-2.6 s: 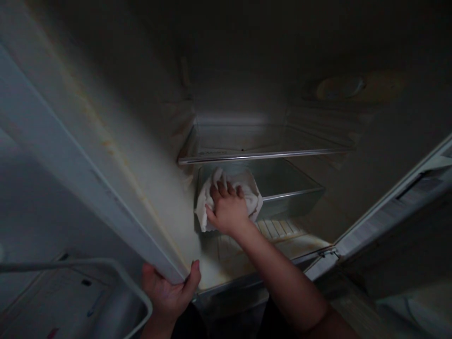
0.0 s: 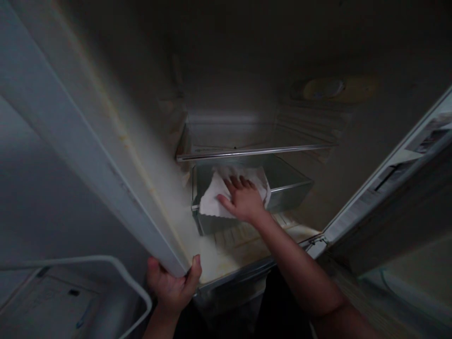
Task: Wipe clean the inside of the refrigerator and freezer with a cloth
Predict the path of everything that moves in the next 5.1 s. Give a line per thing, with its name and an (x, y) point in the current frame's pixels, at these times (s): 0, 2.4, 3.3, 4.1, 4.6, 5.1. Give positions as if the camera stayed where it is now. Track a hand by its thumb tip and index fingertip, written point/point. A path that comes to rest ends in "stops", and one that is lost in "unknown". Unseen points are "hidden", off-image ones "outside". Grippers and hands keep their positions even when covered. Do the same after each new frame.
white cloth: (232, 192) (277, 203) (237, 245) (256, 238) (249, 234) (271, 225)
left hand: (200, 256)/(169, 240) (199, 257)/(147, 242) (198, 260)/(148, 242) unknown
right hand: (219, 197)/(224, 180) (252, 220)/(282, 195) (224, 263)/(225, 250) (235, 255)/(236, 238) (246, 227)/(238, 228) (278, 214)/(270, 212)

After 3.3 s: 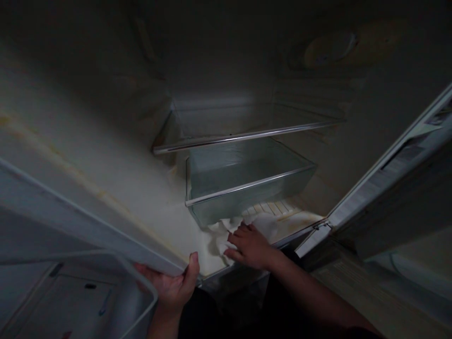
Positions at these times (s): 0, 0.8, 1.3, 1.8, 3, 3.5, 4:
white cloth: (239, 235) (258, 227) (250, 224) (272, 214) (331, 310) (281, 274) (242, 247)
right hand: (227, 254)/(227, 241) (238, 246)/(237, 228) (246, 217)/(239, 218) (279, 202)/(271, 200) (334, 283)/(326, 287) unknown

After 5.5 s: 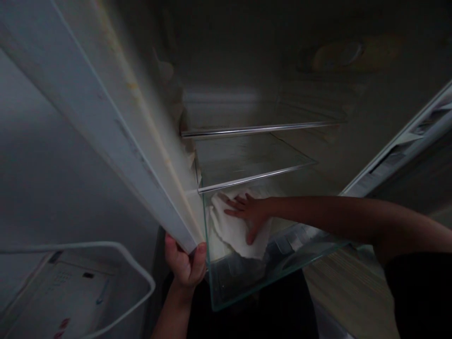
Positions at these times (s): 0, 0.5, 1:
white cloth: (239, 224) (245, 223) (289, 209)
right hand: (249, 246)/(222, 212) (270, 247)/(232, 214) (302, 233)/(271, 194)

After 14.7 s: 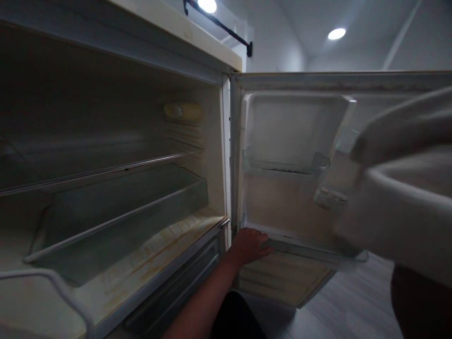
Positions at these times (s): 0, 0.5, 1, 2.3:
white cloth: hidden (246, 160) (273, 169) (269, 166)

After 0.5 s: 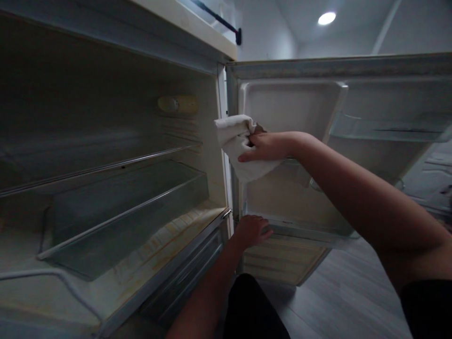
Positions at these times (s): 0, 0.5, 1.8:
white cloth: (245, 149) (272, 156) (268, 153)
right hand: (238, 160)/(249, 150) (276, 154)/(283, 153) (293, 157)/(277, 145)

